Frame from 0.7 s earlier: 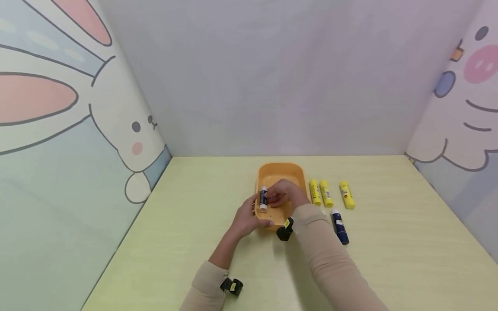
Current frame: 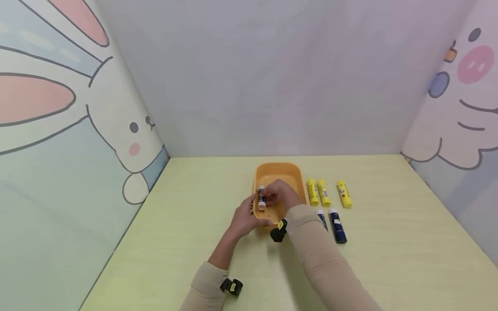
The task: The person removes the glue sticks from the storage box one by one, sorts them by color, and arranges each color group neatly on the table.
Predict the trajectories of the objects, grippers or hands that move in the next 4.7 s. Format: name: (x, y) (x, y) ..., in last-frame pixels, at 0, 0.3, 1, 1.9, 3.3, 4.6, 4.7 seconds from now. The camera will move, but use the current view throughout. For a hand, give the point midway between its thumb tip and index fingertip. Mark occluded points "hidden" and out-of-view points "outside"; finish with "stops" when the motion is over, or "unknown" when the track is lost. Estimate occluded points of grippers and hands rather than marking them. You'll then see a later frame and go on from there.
blue and white glue stick: (261, 198) (262, 196) (270, 197) (281, 198) (302, 202) (333, 214) (335, 214)
right hand: (261, 196) (262, 194) (269, 194) (280, 194) (302, 198) (336, 208) (337, 209)

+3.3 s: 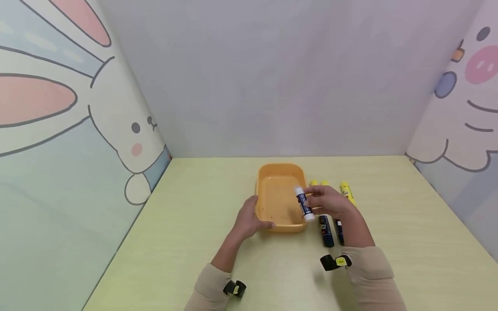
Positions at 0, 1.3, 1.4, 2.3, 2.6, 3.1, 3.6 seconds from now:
blue and white glue stick: (304, 204) (337, 216) (338, 216) (359, 224) (362, 227) stops
right hand: (305, 199) (339, 210) (340, 211) (362, 220) (366, 224) stops

